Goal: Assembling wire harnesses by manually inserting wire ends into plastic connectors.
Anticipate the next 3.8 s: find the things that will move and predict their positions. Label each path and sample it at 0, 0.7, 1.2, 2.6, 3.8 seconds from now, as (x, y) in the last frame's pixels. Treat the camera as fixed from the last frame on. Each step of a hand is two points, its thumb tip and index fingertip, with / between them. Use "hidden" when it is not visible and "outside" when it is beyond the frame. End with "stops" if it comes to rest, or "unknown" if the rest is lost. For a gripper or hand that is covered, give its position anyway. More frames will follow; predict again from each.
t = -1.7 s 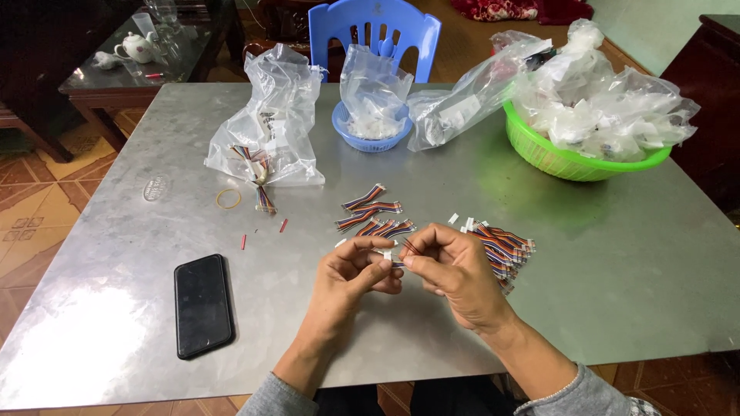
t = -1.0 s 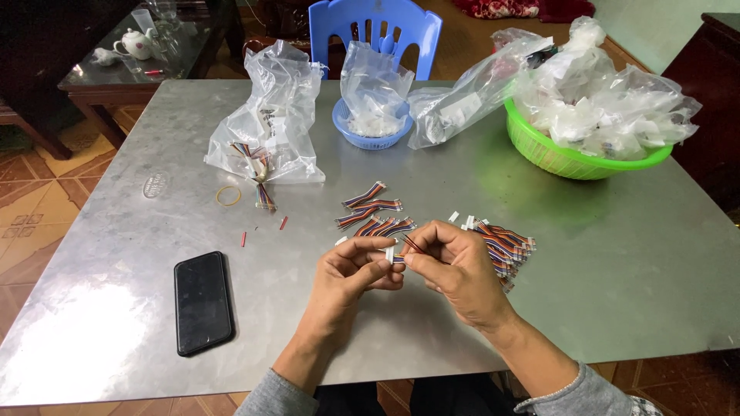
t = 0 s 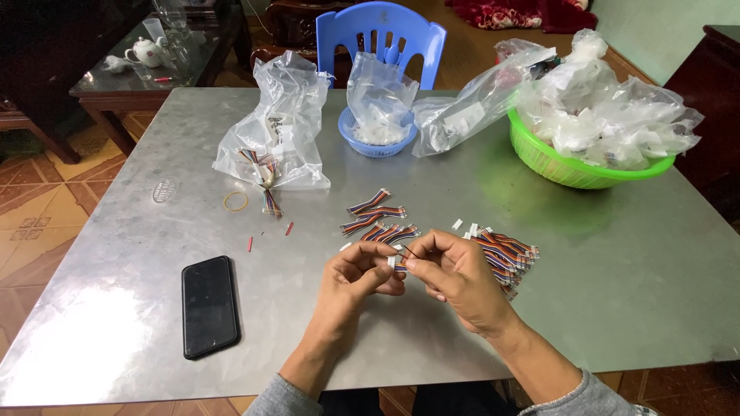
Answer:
right hand: (408, 263)/(409, 266) (409, 263)/(414, 267) (417, 264)/(423, 269) (409, 264)/(416, 269) (416, 265)/(428, 271)

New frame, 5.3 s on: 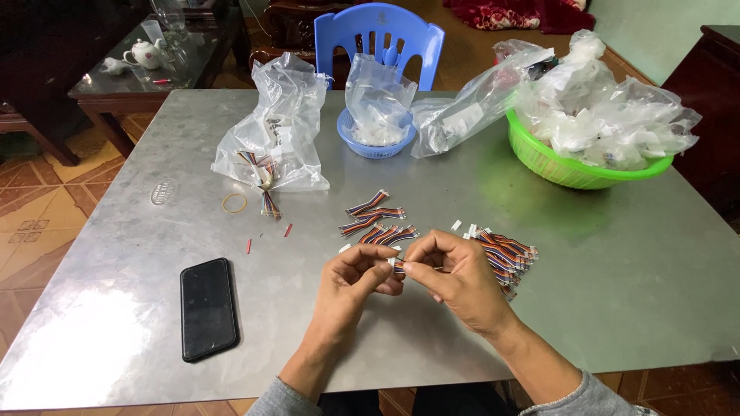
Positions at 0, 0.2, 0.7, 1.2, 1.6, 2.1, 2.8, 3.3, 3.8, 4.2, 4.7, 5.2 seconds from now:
multicolored wire harness with white connector: (402, 267) (401, 269) (405, 268) (404, 269) (401, 269) (400, 267) (398, 264) (396, 264) (462, 247) hidden hidden hidden
multicolored ribbon wire bundle: (401, 235) (401, 235) (401, 235) (401, 235) (401, 235) (401, 235) (401, 235) (401, 235) (401, 235) (401, 235) (400, 258) (414, 245)
left hand: (389, 266)/(395, 257) (392, 262)/(396, 263) (392, 268)/(398, 257) (393, 268)/(400, 258) (390, 267)/(399, 256) (388, 263)/(396, 255) (385, 264)/(395, 254) (383, 264)/(392, 255) (355, 279)/(356, 253) (366, 289)/(367, 270) (371, 282)/(370, 258) (386, 274)/(379, 263)
right hand: (405, 266)/(412, 273) (402, 268)/(411, 274) (414, 267)/(422, 275) (410, 265)/(419, 273) (407, 265)/(413, 274) (403, 264)/(408, 274) (403, 264)/(403, 275) (399, 265)/(398, 275) (454, 242)/(462, 252) (426, 256)/(414, 233) (415, 270)/(403, 248) (407, 266)/(413, 269)

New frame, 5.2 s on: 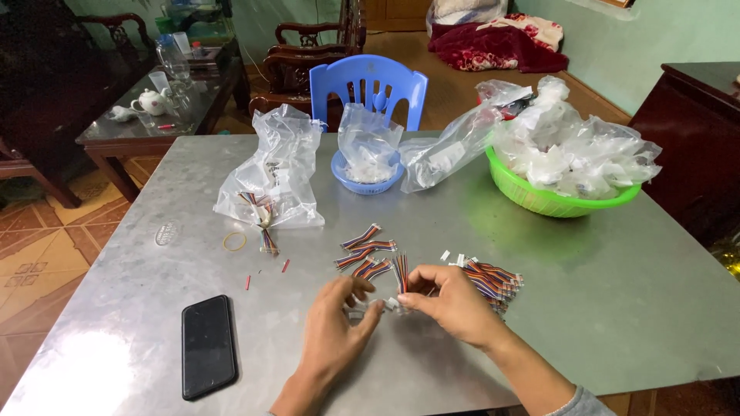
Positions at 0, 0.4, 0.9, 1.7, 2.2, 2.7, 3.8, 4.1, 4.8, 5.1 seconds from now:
multicolored ribbon wire bundle: (401, 277) (400, 281) (403, 283) (414, 302) (413, 292) (398, 278) (434, 267) (429, 273) (411, 286) (414, 284)
left hand: (379, 306)/(372, 296) (397, 306)/(395, 312) (397, 308)/(392, 316) (406, 324)/(403, 326) (410, 319)/(408, 323) (395, 301)/(398, 305) (385, 312)/(387, 307) (386, 309)/(383, 307) (389, 296)/(391, 291) (391, 297)/(391, 298)
right hand: (399, 298)/(405, 300) (390, 300)/(390, 300) (390, 298)/(392, 301) (404, 281)/(410, 285) (411, 273)/(405, 265) (393, 294)/(405, 303) (415, 276)/(424, 278) (413, 285)/(421, 287) (398, 299)/(407, 299) (400, 297)/(407, 294)

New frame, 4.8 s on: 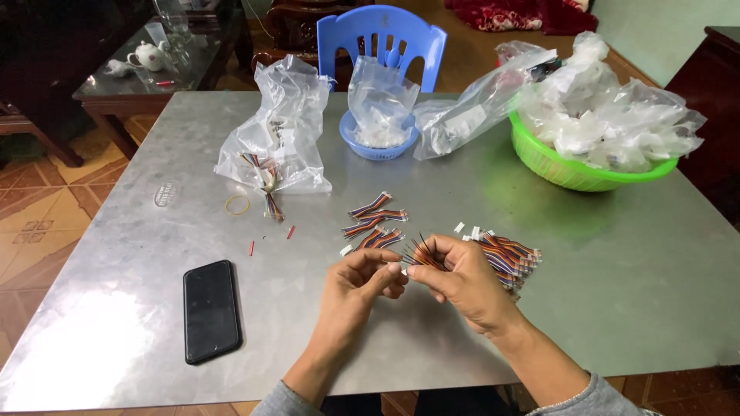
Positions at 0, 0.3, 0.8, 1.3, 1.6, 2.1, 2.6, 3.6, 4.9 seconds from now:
small white plastic connector: (404, 272) (406, 269) (398, 262) (390, 256) (393, 258) (393, 262) stops
left hand: (398, 267)/(400, 262) (400, 268)/(400, 268) (388, 259)/(395, 255) (388, 261)/(394, 245) (391, 264)/(397, 245) (394, 271)/(395, 252) (393, 264)/(396, 257) (397, 272)/(400, 247) (400, 273)/(404, 259)

